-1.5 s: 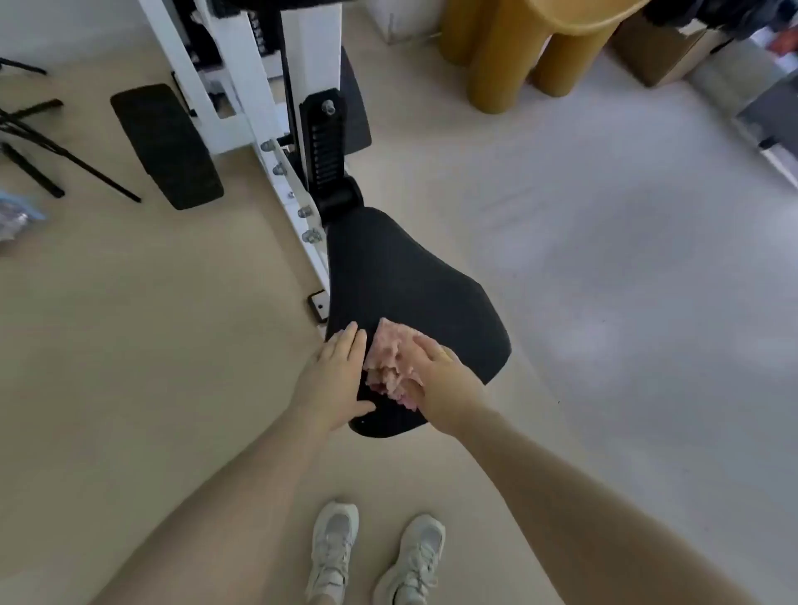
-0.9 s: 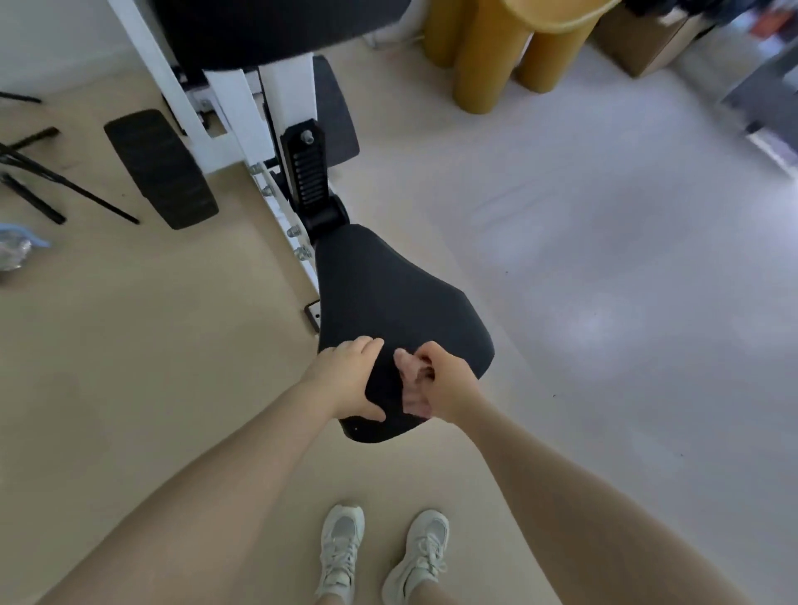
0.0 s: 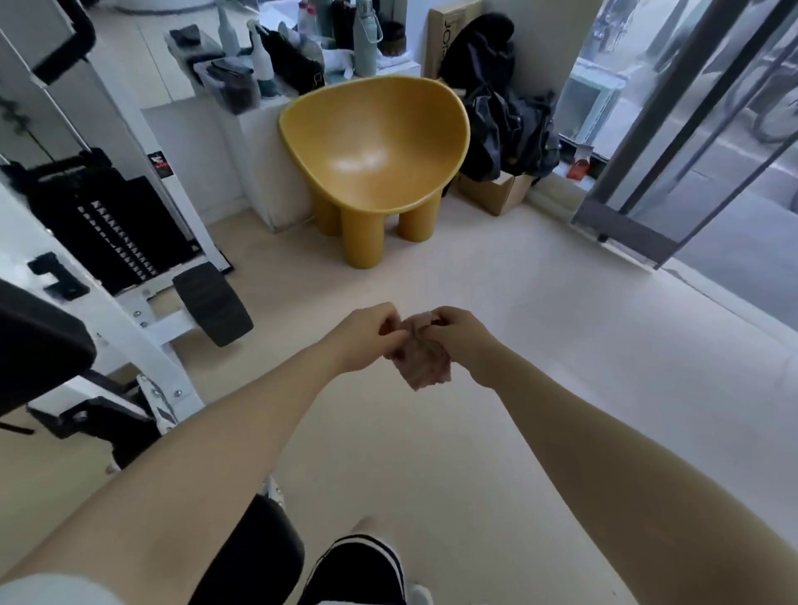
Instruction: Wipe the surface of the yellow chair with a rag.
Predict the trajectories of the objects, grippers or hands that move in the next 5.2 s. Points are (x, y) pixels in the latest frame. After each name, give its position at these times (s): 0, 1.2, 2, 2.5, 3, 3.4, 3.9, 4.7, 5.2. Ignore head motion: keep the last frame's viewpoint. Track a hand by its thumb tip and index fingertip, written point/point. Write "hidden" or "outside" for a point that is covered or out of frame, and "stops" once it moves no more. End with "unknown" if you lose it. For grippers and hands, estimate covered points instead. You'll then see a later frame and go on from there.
small pink rag: (421, 355) (387, 94) (317, 126) (317, 154) (316, 179) (331, 191) (340, 199) (347, 202) (319, 180)
left hand: (405, 331)/(396, 336) (373, 97)/(374, 92) (314, 124)/(317, 119) (307, 167)/(290, 164) (311, 173)/(295, 174) (314, 176)/(301, 171) (328, 189)/(313, 176) stops
right hand: (423, 326)/(415, 331) (386, 91)/(385, 89) (323, 129)/(312, 126) (321, 153)/(311, 151) (319, 177)/(312, 176) (333, 190)/(327, 189) (344, 195)/(337, 199) (351, 200)/(344, 204) (324, 180)/(319, 182)

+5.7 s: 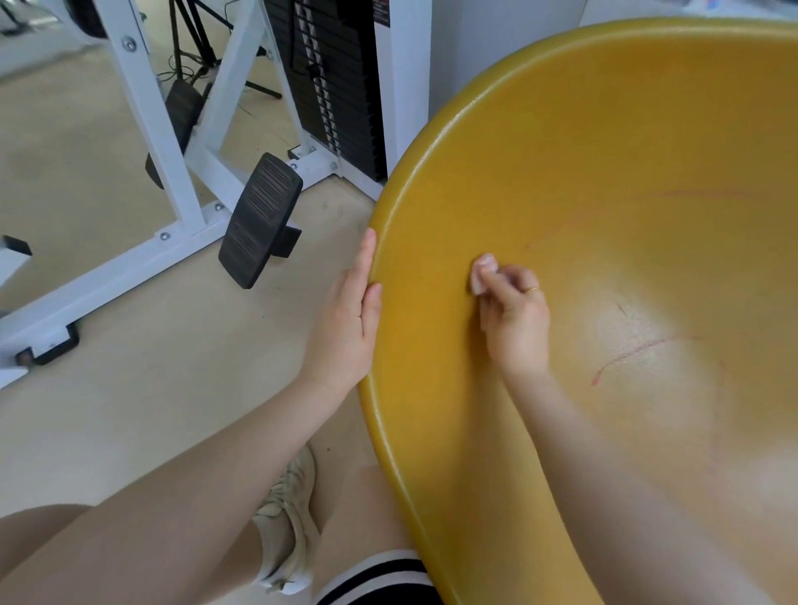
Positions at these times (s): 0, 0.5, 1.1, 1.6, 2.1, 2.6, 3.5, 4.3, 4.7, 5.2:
small pink rag: (483, 274) (400, 400) (429, 412) (512, 356) (451, 415) (431, 468) (475, 488) (522, 494) (510, 483) (606, 537)
left hand: (385, 283)/(365, 228) (383, 280)/(369, 221) (403, 327)/(412, 305) (442, 388)/(454, 312) (440, 387)/(440, 360) (444, 388)/(446, 376) (465, 501)/(495, 398) (464, 517)/(505, 413) (463, 517)/(499, 405) (464, 520)/(502, 415)
right hand: (488, 289)/(474, 276) (410, 407)/(390, 388) (452, 435)/(425, 418) (523, 374)/(504, 361) (465, 430)/(445, 409) (439, 499)/(427, 456) (488, 520)/(467, 487) (546, 532)/(514, 497) (531, 516)/(504, 483) (633, 569)/(601, 528)

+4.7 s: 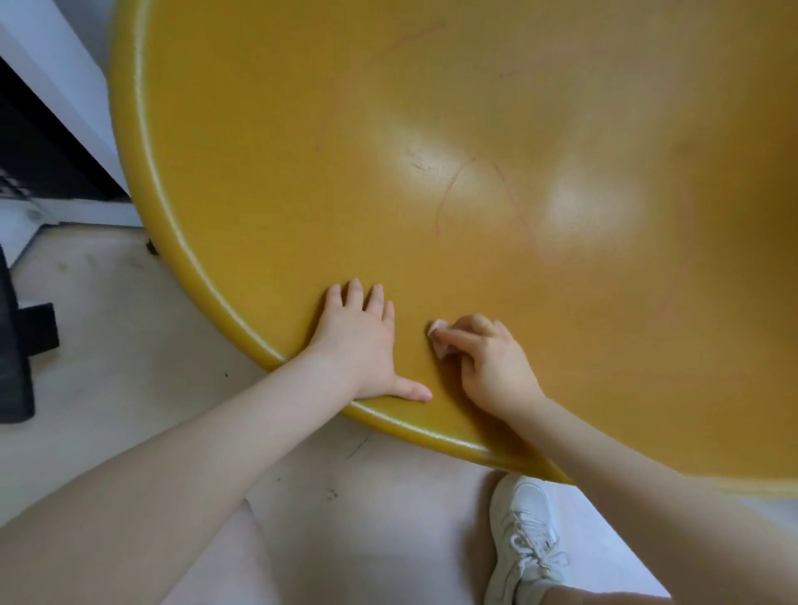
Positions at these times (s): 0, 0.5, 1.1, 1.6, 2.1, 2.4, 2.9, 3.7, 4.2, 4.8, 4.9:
small pink rag: (440, 339) (515, 323) (498, 372) (450, 410) (474, 388) (473, 371) (491, 385) (547, 401) (577, 365) (607, 330) (615, 385)
left hand: (429, 390)/(391, 293) (432, 390)/(399, 299) (432, 417)/(423, 332) (436, 416)/(424, 334) (438, 414)/(427, 332) (441, 414)/(429, 328) (498, 395)/(456, 307) (498, 391)/(461, 305) (529, 386)/(501, 318) (572, 411)/(543, 315) (573, 411)/(547, 313)
right hand: (469, 345)/(436, 345) (540, 326)/(509, 321) (534, 381)/(488, 363) (488, 437)/(441, 407) (493, 403)/(463, 379) (494, 381)/(465, 359) (513, 399)/(479, 382) (573, 392)/(533, 410) (605, 361)/(571, 373) (631, 332)/(593, 335) (646, 385)/(595, 380)

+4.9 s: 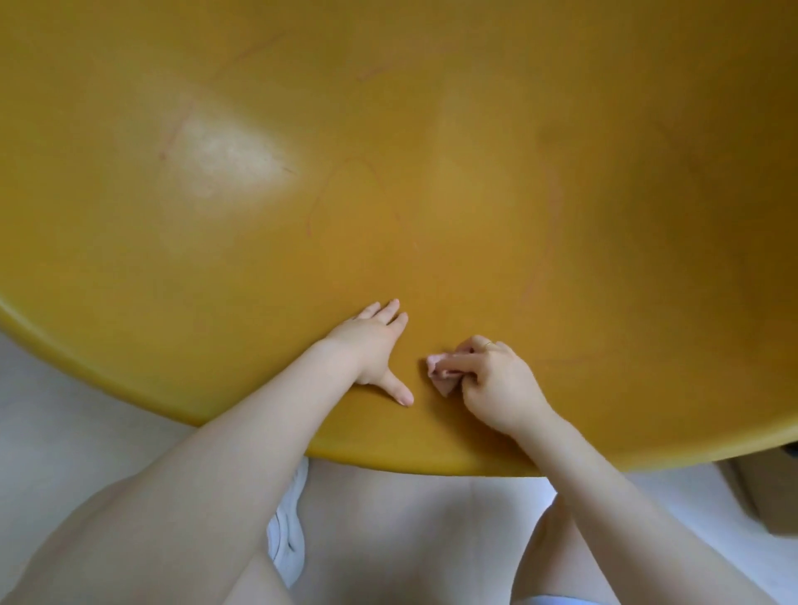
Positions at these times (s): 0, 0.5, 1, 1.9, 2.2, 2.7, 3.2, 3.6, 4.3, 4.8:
small pink rag: (443, 373) (472, 292) (466, 388) (506, 318) (507, 341) (534, 312) (526, 403) (553, 330) (595, 340) (763, 315)
left hand: (412, 401)/(407, 306) (413, 401)/(408, 303) (421, 399)/(412, 299) (450, 401)/(465, 312) (451, 401)/(467, 310) (477, 400)/(472, 310) (484, 405)/(472, 307) (491, 406)/(489, 312) (522, 405)/(508, 317) (583, 430)/(539, 332)
right hand: (466, 371)/(429, 370) (490, 297)/(471, 306) (472, 374)/(458, 397) (515, 315)/(507, 331) (523, 344)/(503, 359) (539, 310)/(535, 320) (536, 393)/(527, 414) (566, 338)/(539, 346) (608, 337)/(596, 331) (793, 341)/(770, 345)

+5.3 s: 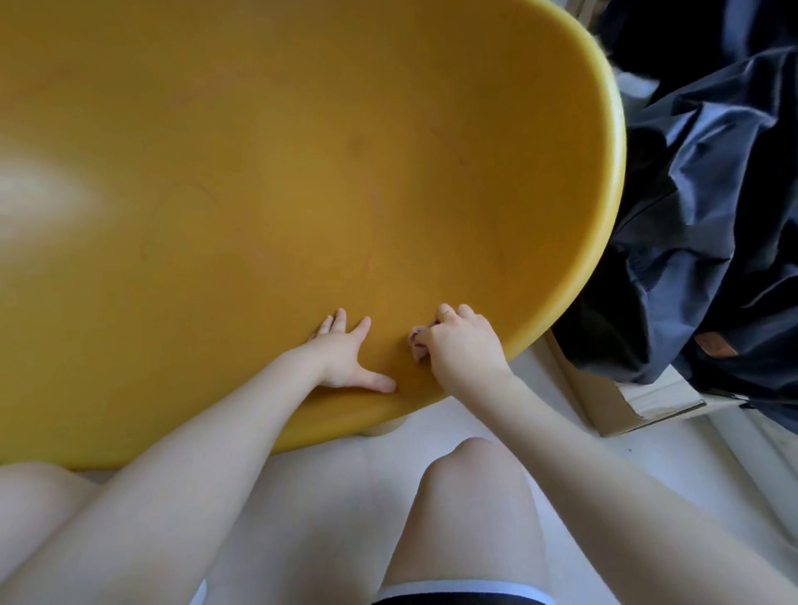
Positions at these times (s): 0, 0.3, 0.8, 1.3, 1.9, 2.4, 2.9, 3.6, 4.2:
small pink rag: (419, 342) (492, 259) (480, 248) (441, 271) (426, 241) (439, 180) (459, 105) (436, 84) (469, 33)
left hand: (396, 387)/(368, 312) (397, 385)/(369, 312) (411, 321)/(407, 250) (418, 289)/(414, 198) (419, 287)/(414, 196) (419, 283)/(415, 194) (392, 195)/(383, 118) (393, 196)/(380, 110) (395, 196)/(379, 108)
right hand: (425, 340)/(423, 344) (507, 259)/(499, 263) (495, 258)/(490, 262) (454, 283)/(448, 282) (426, 253)/(425, 250) (441, 182)/(445, 188) (466, 99)/(464, 117) (444, 89)/(434, 93) (480, 35)/(481, 42)

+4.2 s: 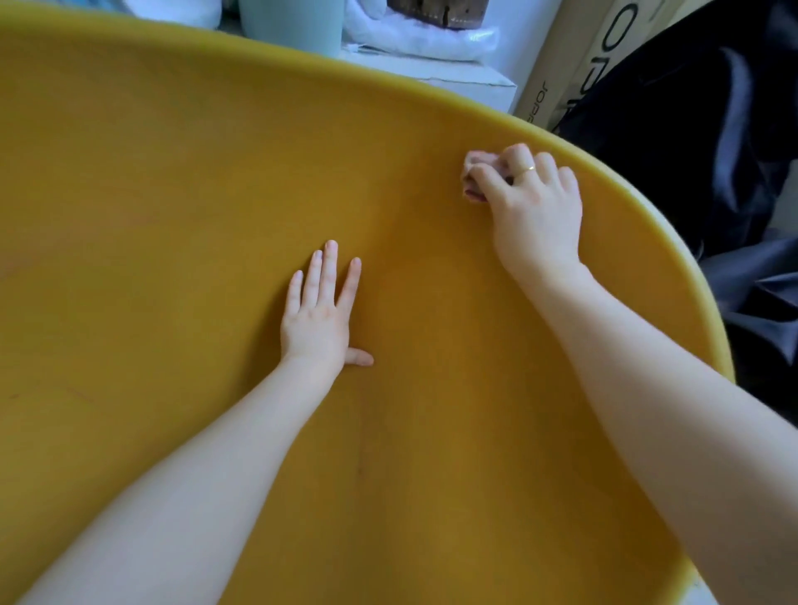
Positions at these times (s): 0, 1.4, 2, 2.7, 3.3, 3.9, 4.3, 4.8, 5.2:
small pink rag: (479, 175) (573, 297) (482, 453) (307, 513) (359, 389) (372, 323) (306, 399) (347, 283) (298, 314)
left hand: (379, 351)/(352, 248) (441, 393)/(432, 285) (424, 403)/(403, 310) (281, 535)/(269, 399) (282, 533)/(271, 397) (283, 531)/(272, 393) (278, 449)/(271, 365) (267, 411)/(259, 284) (266, 410)/(258, 284)
right hand: (496, 180)/(494, 185) (597, 292)/(581, 308) (497, 457)/(492, 460) (328, 520)/(314, 532) (378, 399)/(362, 409) (379, 324)/(375, 329) (320, 406)/(318, 406) (343, 295)/(340, 294) (311, 322)/(309, 322)

